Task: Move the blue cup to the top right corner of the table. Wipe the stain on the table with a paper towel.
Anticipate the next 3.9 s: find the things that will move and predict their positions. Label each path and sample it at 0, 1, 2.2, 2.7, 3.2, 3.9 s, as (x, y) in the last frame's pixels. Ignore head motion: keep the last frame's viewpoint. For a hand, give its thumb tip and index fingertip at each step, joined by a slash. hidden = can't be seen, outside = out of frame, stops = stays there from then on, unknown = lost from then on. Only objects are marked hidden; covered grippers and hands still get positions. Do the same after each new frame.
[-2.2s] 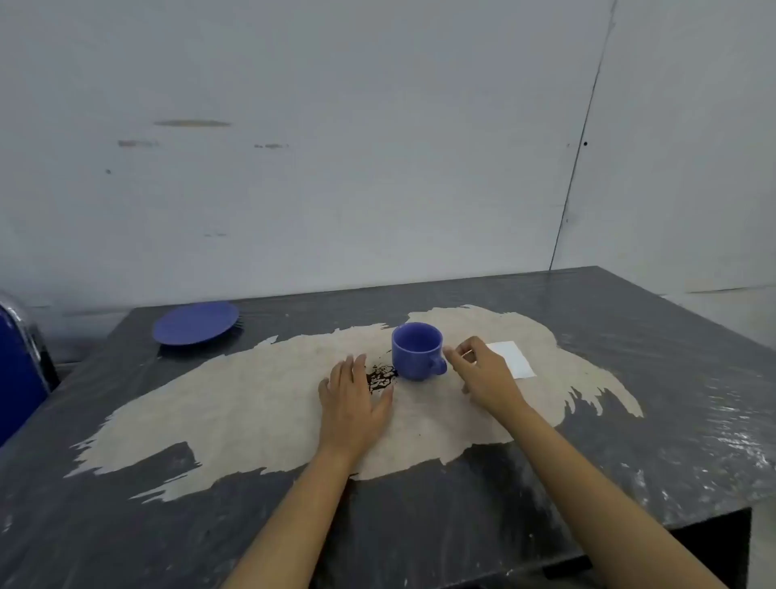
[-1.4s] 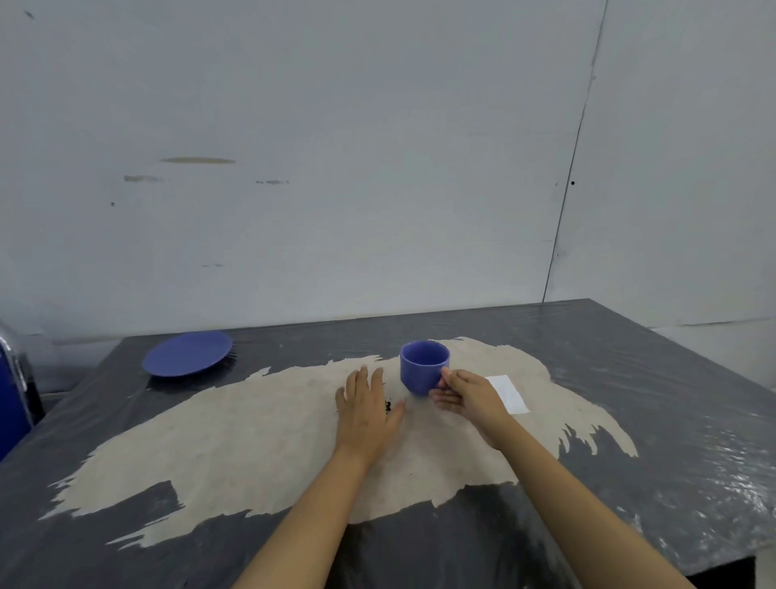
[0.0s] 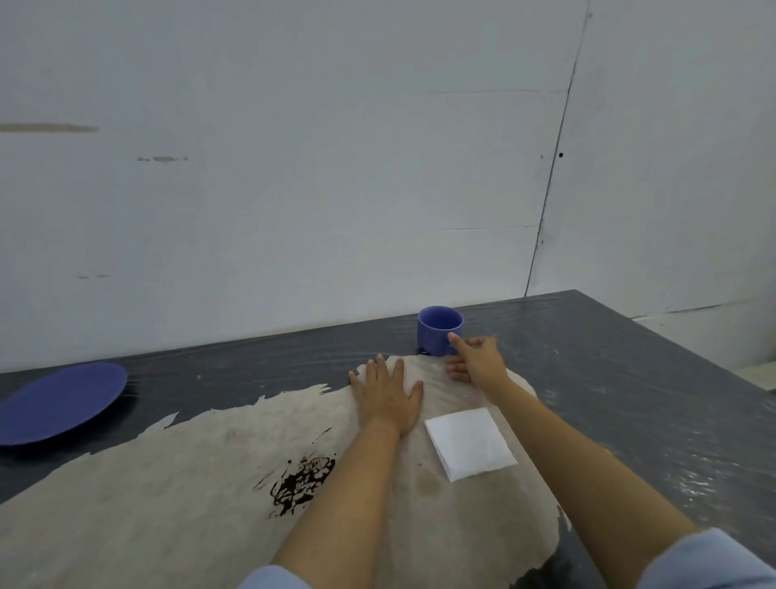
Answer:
white paper towel: (469, 443) (466, 449) (332, 499) (327, 494) (317, 501) (288, 526)
left hand: (418, 378)/(397, 355) (402, 415)/(403, 413) (230, 484)/(233, 463) (227, 483)/(229, 472) (221, 483)/(228, 476) (218, 481)/(227, 474)
right hand: (451, 335)/(464, 343) (466, 412)/(490, 410) (355, 449)/(356, 419) (330, 483)/(331, 449) (329, 487)/(329, 455) (290, 508)/(295, 489)

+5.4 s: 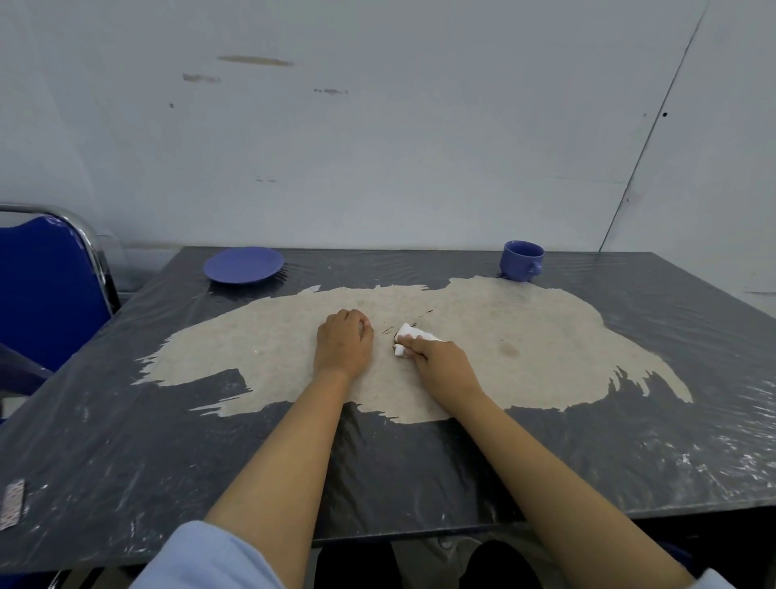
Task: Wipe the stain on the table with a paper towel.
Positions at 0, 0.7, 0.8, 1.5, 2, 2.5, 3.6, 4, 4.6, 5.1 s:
white paper towel: (412, 338) (405, 343) (408, 350) (423, 321) (416, 311) (408, 308) (390, 312) (395, 314) (427, 323) (395, 297)
left hand: (364, 319)/(363, 319) (362, 317)/(363, 320) (362, 316)/(363, 320) (401, 304)/(410, 308) (395, 308)/(397, 298) (394, 286)/(400, 292) (374, 310)/(385, 302) (374, 317)/(392, 309) (405, 325)/(423, 321) (376, 301)/(388, 296)
right hand: (412, 350)/(401, 352) (414, 354)/(396, 347) (421, 361)/(401, 355) (429, 306)/(423, 300) (430, 294)/(425, 290) (408, 293)/(407, 290) (445, 295)/(433, 292) (459, 309)/(458, 301) stops

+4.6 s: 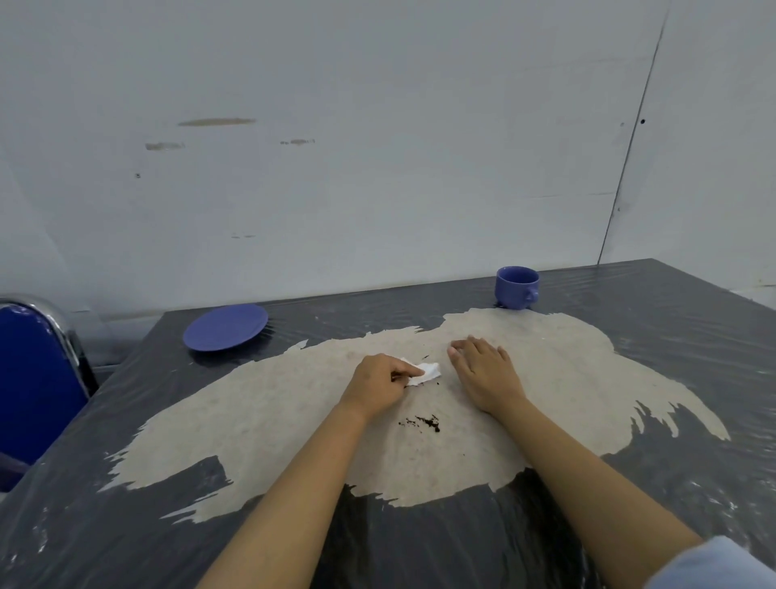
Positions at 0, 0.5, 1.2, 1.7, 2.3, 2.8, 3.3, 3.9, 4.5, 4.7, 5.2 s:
white paper towel: (422, 373) (386, 346) (431, 350) (435, 371) (434, 399) (424, 414) (430, 424) (440, 421) (436, 431) (431, 432) (411, 422)
left hand: (398, 378)/(418, 371) (366, 352)/(379, 344) (406, 354)/(431, 352) (407, 372)/(436, 372) (432, 395)/(438, 403) (395, 420)/(433, 409) (430, 436)/(437, 412) (443, 428)/(449, 405) (420, 418)/(441, 421) (425, 425)/(435, 423) (407, 419)/(415, 415)

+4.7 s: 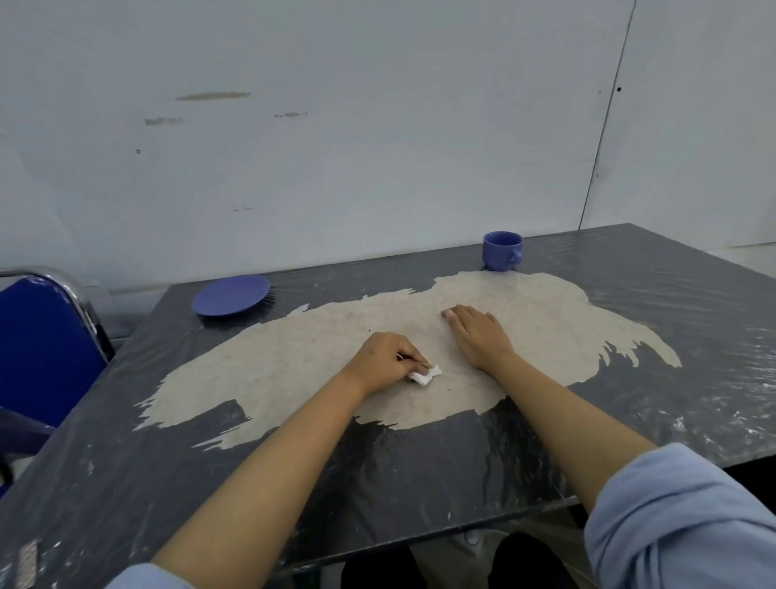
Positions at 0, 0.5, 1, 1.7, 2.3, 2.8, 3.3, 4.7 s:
white paper towel: (424, 374) (407, 367) (361, 329) (380, 333) (397, 347) (405, 366) (409, 378) (413, 351)
left hand: (419, 368)/(428, 366) (403, 365)/(410, 361) (359, 326)/(358, 324) (375, 329)/(378, 327) (397, 348)/(400, 338) (405, 364)/(407, 356) (408, 381)/(414, 367) (405, 354)/(411, 347)

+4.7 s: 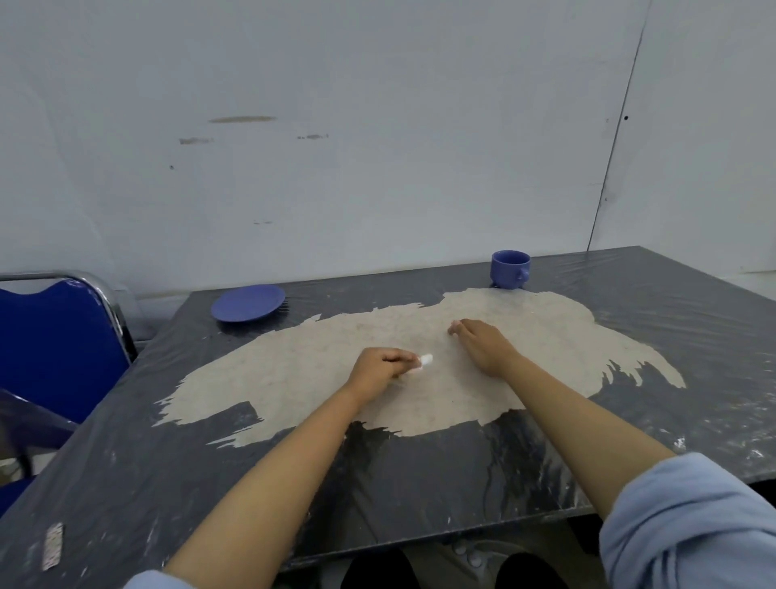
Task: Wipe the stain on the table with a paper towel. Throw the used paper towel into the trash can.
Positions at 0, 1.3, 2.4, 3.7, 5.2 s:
white paper towel: (420, 362) (417, 326) (415, 354) (681, 372) outside
left hand: (412, 364)/(418, 357) (415, 324)/(415, 326) (353, 316)/(371, 329) (612, 341)/(619, 347) outside/(739, 568)
right hand: (458, 325)/(454, 331) (417, 336)/(420, 332) (419, 355)/(420, 349) (680, 374)/(678, 361) outside

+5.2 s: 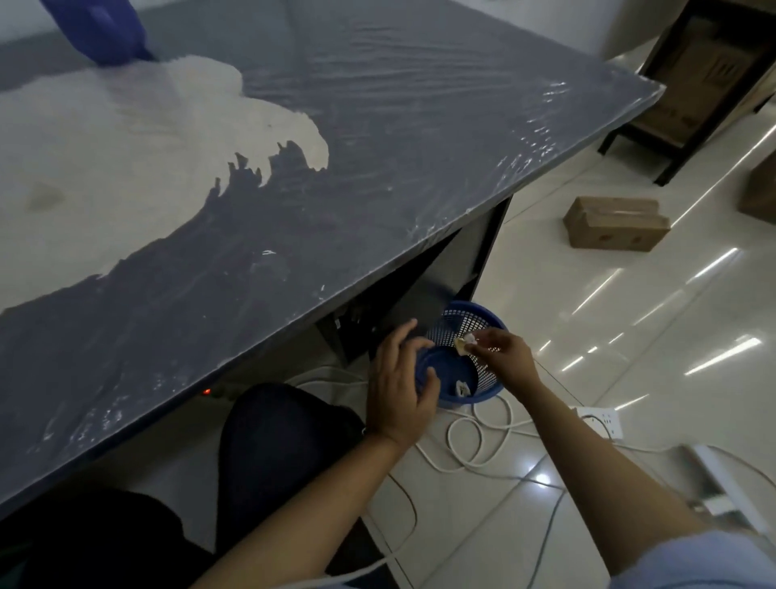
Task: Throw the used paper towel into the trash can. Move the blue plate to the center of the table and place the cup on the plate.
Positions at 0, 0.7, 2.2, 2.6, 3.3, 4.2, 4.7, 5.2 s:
white paper towel: (464, 344) (453, 339) (431, 381) (431, 381) hidden hidden hidden hidden
left hand: (431, 367)/(429, 345) (420, 349)/(415, 315) (414, 372)/(424, 387) (408, 365)/(412, 379) (485, 327)/(490, 332) outside outside outside
right hand: (469, 344)/(472, 344) (458, 339)/(460, 336) (458, 372)/(456, 368) (458, 370)/(454, 369) (509, 287)/(493, 304) outside outside outside

